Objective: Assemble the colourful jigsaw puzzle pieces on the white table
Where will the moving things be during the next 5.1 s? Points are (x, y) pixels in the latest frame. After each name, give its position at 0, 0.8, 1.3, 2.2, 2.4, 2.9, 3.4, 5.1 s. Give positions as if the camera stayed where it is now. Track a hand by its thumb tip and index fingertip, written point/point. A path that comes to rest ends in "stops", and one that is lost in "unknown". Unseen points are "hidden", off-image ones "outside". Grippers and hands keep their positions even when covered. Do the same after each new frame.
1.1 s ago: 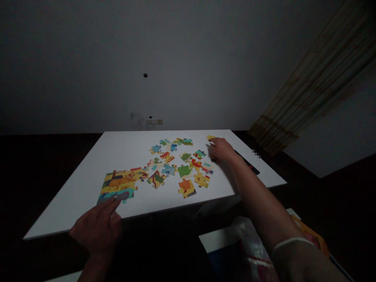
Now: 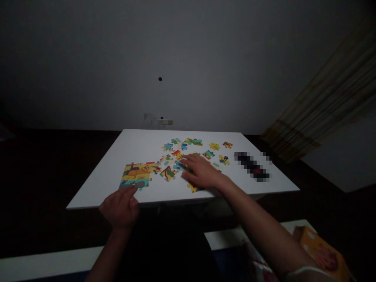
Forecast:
right hand: (186, 171)/(181, 160) (197, 209)/(190, 194) (200, 203)/(196, 192) (206, 203)/(207, 188) (205, 203)/(207, 188) (204, 203)/(206, 188) (207, 201)/(206, 187) unknown

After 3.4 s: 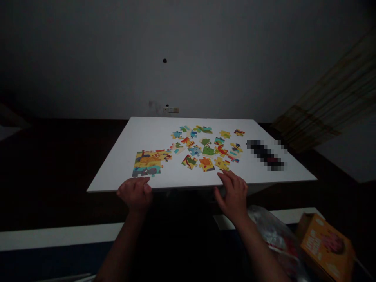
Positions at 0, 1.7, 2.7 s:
yellow and blue jigsaw piece: (236, 147) hidden (180, 154)
left hand: (147, 184)/(148, 180) (148, 185)/(148, 180) (152, 179)/(157, 170)

